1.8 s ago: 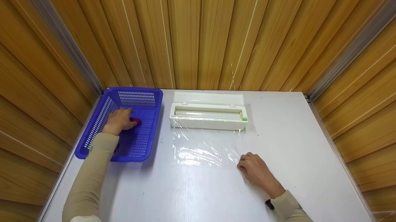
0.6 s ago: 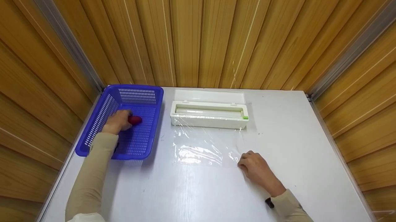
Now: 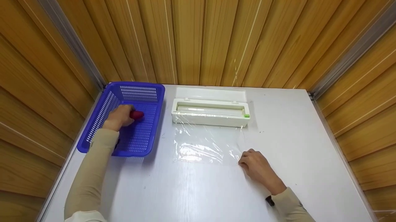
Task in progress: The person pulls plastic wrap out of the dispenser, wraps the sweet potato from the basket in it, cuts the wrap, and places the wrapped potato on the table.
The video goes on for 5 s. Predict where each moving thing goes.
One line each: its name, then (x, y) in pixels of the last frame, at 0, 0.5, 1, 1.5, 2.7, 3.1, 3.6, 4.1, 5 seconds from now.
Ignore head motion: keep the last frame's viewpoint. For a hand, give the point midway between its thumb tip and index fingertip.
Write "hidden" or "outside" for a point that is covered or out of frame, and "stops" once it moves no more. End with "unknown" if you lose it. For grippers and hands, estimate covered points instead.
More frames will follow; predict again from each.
red sweet potato: (136, 115) (137, 112) (137, 111) (141, 109) (157, 110) (161, 111) (170, 113) (177, 116) (193, 124)
left hand: (137, 118) (138, 116) (138, 114) (141, 111) (157, 111) (161, 113) (169, 114) (176, 117) (193, 124)

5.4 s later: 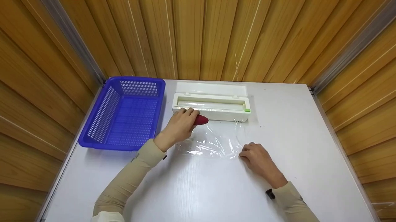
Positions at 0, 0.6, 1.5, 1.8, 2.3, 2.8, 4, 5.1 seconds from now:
red sweet potato: (200, 120) (206, 121) (212, 127) (213, 129) (213, 131) (211, 132) (213, 135) (208, 135)
left hand: (200, 121) (206, 123) (214, 128) (214, 131) (214, 133) (213, 133) (215, 136) (203, 136)

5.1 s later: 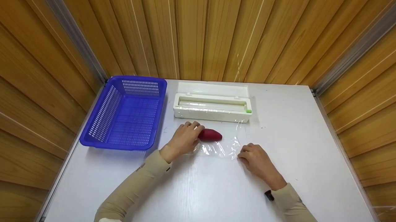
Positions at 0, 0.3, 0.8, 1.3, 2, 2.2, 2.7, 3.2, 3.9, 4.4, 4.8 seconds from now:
clear plastic wrap sheet: (212, 144) (210, 144) (210, 144) (209, 144) (209, 143) (210, 144) (209, 144) (210, 140) (210, 138) (210, 136) (210, 133)
left hand: (204, 137) (199, 139) (192, 146) (187, 150) (182, 155) (181, 156) (180, 153) (179, 155) (180, 149) (179, 143) (178, 138)
right hand: (243, 159) (244, 159) (243, 159) (243, 160) (243, 159) (242, 159) (242, 158) (244, 158) (245, 155) (248, 153) (248, 150)

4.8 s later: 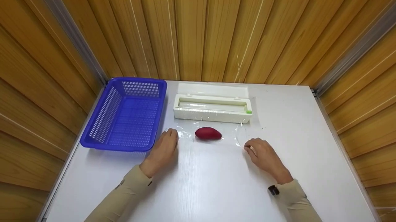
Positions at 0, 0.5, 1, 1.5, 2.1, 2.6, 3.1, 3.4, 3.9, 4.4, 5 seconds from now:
left hand: (178, 139) (181, 135) (180, 130) (181, 126) (181, 122) (181, 121) (181, 122) stops
right hand: (248, 150) (248, 145) (248, 139) (246, 134) (245, 129) stops

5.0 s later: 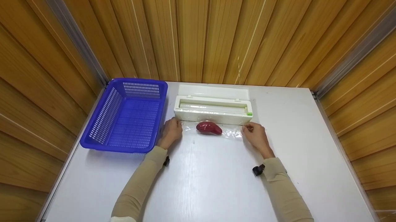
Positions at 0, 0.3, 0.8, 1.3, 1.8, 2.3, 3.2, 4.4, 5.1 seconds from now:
clear plastic wrap sheet: (212, 129) (212, 130) (226, 133) stops
left hand: (183, 125) (182, 124) (185, 122) (194, 121) (202, 118) (211, 114) (237, 113) (255, 114) (250, 115)
right hand: (247, 129) (248, 129) (254, 125) (255, 117) (253, 113) (250, 111) unknown

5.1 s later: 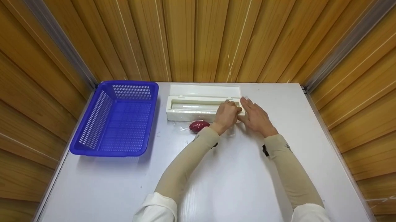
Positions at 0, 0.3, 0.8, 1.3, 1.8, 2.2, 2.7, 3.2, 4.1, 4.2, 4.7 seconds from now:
left hand: (243, 113) (239, 113) (234, 113) (227, 113) (220, 112) (217, 112) (215, 112) (213, 112) (195, 111) stops

